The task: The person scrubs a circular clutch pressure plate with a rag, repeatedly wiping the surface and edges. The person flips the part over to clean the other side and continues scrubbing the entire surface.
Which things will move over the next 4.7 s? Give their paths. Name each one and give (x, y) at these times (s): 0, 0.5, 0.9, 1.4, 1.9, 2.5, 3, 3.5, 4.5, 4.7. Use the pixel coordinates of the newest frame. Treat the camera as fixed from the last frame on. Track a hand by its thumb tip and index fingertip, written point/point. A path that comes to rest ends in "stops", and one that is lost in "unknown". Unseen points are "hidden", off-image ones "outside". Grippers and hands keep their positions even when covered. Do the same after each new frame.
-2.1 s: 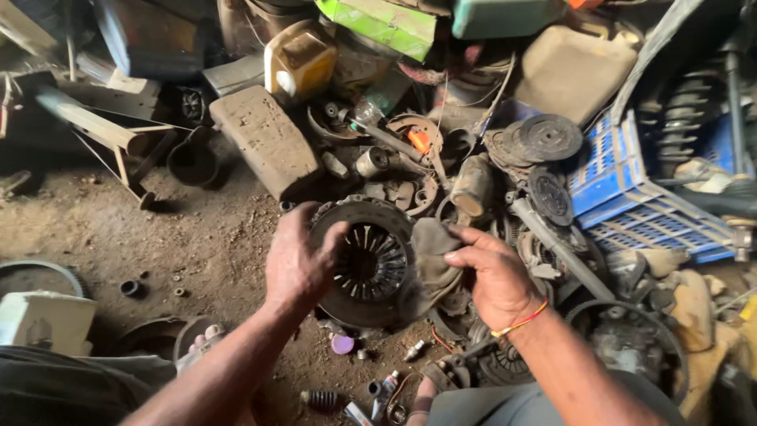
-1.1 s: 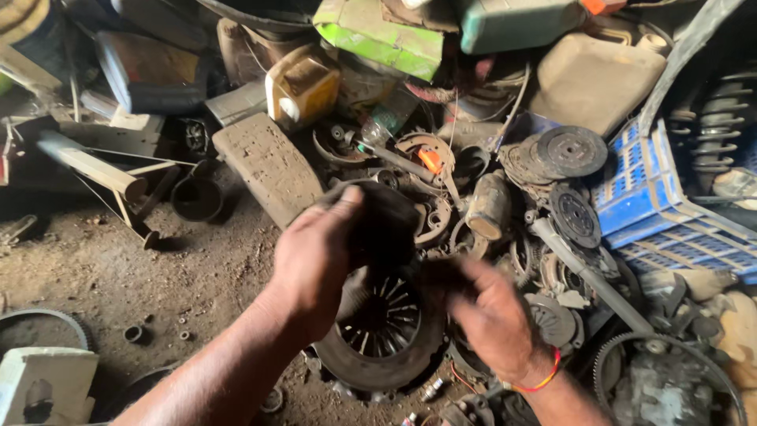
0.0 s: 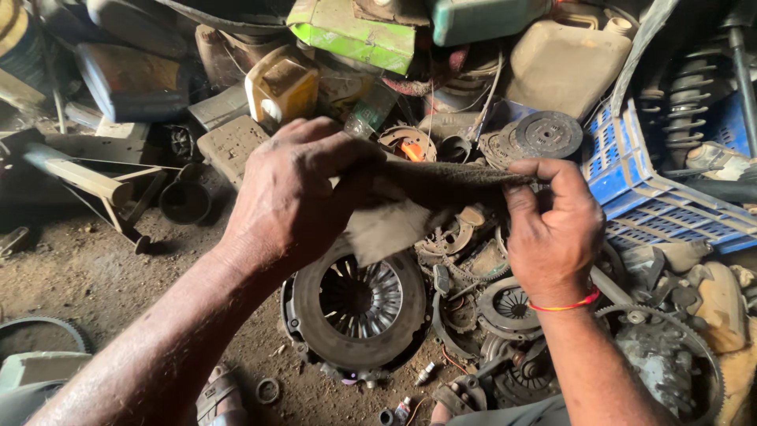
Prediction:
circular clutch pressure plate: (358, 303) (358, 303) (358, 303) (358, 303) (378, 310) (380, 295) (378, 290) (371, 295) (369, 295) (377, 295)
dirty brown rag: (414, 201) (413, 248) (395, 193) (373, 322) (373, 335) (382, 310) (373, 306) (378, 309) (379, 316) (375, 315)
left hand: (371, 169)/(375, 153) (396, 168)/(390, 177) (380, 224)/(387, 237) (366, 312)/(346, 285) (378, 304)/(344, 245) (400, 272)/(383, 217) (383, 291)/(337, 239) (388, 295)/(339, 241) (392, 283)/(357, 225) (388, 313)/(332, 266)
right hand: (514, 179)/(519, 167) (532, 194)/(539, 181) (491, 237)/(484, 228) (428, 327)/(412, 288) (431, 275)/(428, 270) (430, 262)/(433, 258) (431, 260)/(438, 258) (416, 260)/(434, 260) (415, 258)/(426, 257) (423, 262)/(440, 262)

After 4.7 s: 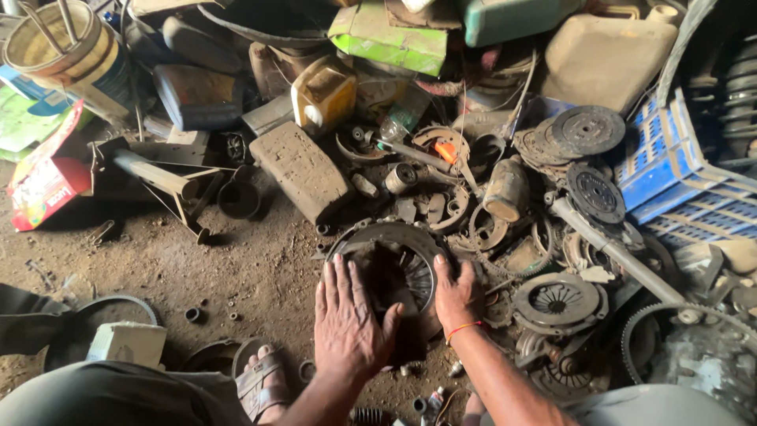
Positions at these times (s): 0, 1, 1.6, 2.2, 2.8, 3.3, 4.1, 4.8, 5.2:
dirty brown rag: (384, 302) (380, 301) (373, 304) (390, 319) (383, 302) (393, 320) (406, 275) (438, 277) (357, 327)
left hand: (397, 300)/(345, 254) (405, 306)/(351, 257) (410, 264)/(381, 203) (410, 318)/(344, 266) (418, 268)/(392, 202) (413, 324)/(376, 265) (387, 253)/(399, 267) (334, 262)/(314, 264) (322, 264)/(328, 263)
right hand: (439, 256)/(458, 256) (433, 264)/(466, 264) (427, 263)/(459, 266) (431, 260)/(463, 261) (434, 261)/(462, 269) (430, 261)/(461, 265) (420, 283)/(448, 241) (439, 294)/(422, 273) (359, 341)/(349, 330)

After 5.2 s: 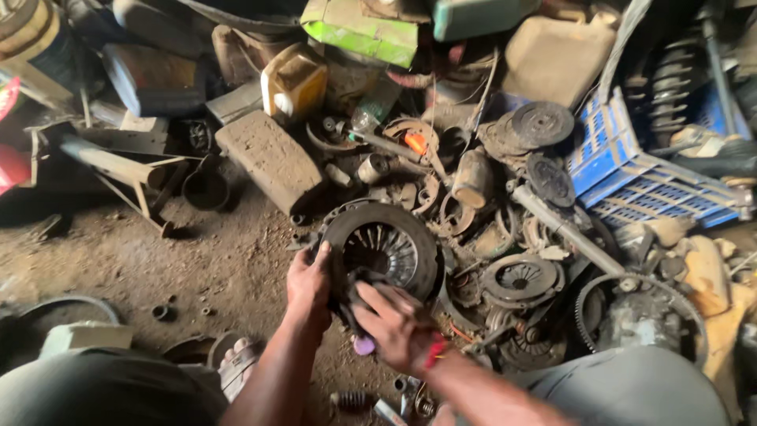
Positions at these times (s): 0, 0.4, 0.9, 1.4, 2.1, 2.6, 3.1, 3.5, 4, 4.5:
circular clutch pressure plate: (378, 257) (376, 261) (377, 261) (385, 261) (377, 259) (381, 255) (381, 264) (388, 270) (383, 259) (381, 257)
dirty brown rag: (364, 298) (421, 283) (427, 272) (377, 210) (410, 292) (420, 279) hidden hidden hidden hidden
left hand: (324, 245)/(326, 246) (327, 243)/(317, 242) (327, 246)/(315, 236) (329, 244)/(322, 237) (322, 240)/(317, 237) (324, 240)/(317, 245) (354, 243)/(319, 242) (342, 237)/(316, 244) (351, 230)/(321, 230) (387, 264)/(357, 219)
right hand: (367, 311)/(357, 302) (417, 314)/(401, 305) (424, 280)/(430, 268) (356, 224)/(340, 209) (430, 304)/(422, 276) (436, 291)/(416, 280) (452, 268)/(468, 254) (438, 299)/(462, 299) (423, 299)/(426, 301) (455, 281)/(450, 287)

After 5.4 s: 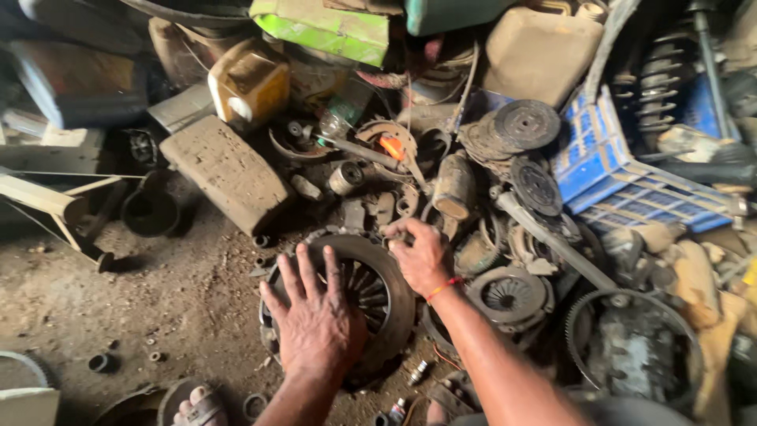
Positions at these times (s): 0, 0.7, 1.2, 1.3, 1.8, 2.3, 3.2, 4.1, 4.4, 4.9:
circular clutch pressure plate: (343, 305) (343, 305) (343, 305) (343, 305) (343, 305) (343, 305) (343, 305) (343, 305) (348, 322) (345, 305)
small gray abrasive piece: (400, 239) (386, 230) (420, 266) (415, 248) (419, 264) (408, 246) (396, 245) (422, 276) (425, 278) (434, 274)
left hand: (345, 302)/(324, 247) (353, 301)/(336, 246) (347, 301)/(336, 245) (354, 307)/(337, 243) (354, 305)/(341, 244) (355, 300)/(338, 242) (354, 301)/(339, 239) (354, 301)/(344, 241) (354, 308)/(358, 249) (314, 284)/(290, 234)
right hand: (393, 241)/(389, 233) (378, 237)/(381, 231) (411, 276)/(416, 273) (409, 263)/(417, 250) (418, 274)/(408, 263) (401, 252)/(399, 244) (377, 277)/(390, 235) (423, 287)/(414, 271) (412, 296)/(424, 284) (403, 306)/(407, 293)

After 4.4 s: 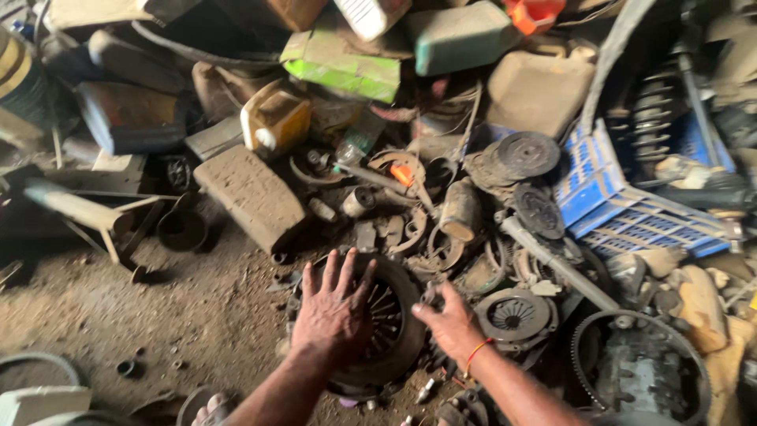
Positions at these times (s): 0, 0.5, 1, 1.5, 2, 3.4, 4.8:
circular clutch pressure plate: (358, 323) (356, 312) (357, 307) stops
small gray abrasive piece: (431, 293) (438, 290) (438, 290) (416, 281) (389, 247) (366, 245) (401, 267)
left hand: (364, 315)/(368, 262) (329, 294)/(309, 249) (330, 272)/(331, 231) (378, 323)/(348, 276) (390, 314)/(359, 261) (386, 319)/(359, 265) (390, 318)/(360, 267)
right hand: (418, 310)/(429, 300) (409, 319)/(414, 309) (403, 329)/(417, 322) (413, 290)/(409, 281) (385, 253)/(381, 247) (371, 251)/(369, 254) (409, 276)/(400, 264)

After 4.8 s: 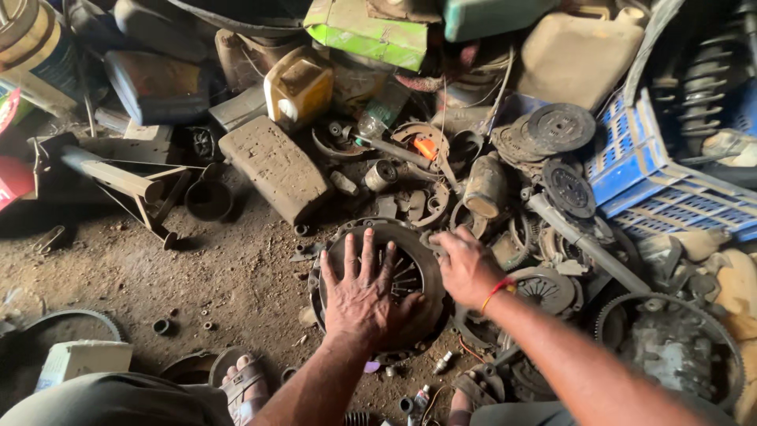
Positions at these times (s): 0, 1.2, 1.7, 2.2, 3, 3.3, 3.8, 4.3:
small gray abrasive piece: (433, 243) (366, 213) (350, 186) (341, 220) (309, 236) (310, 229) (328, 231) (366, 214)
left hand: (419, 297)/(390, 241) (425, 300)/(405, 242) (423, 304)/(408, 245) (423, 307)/(406, 248) (421, 302)/(400, 255) (423, 298)/(401, 256) (419, 301)/(398, 250) (424, 299)/(400, 240)
right hand: (442, 254)/(433, 240) (382, 205)/(360, 213) (365, 189)/(358, 189) (361, 224)/(347, 226) (333, 242)/(322, 245) (334, 234)/(321, 231) (331, 234)/(324, 230) (370, 221)/(364, 213)

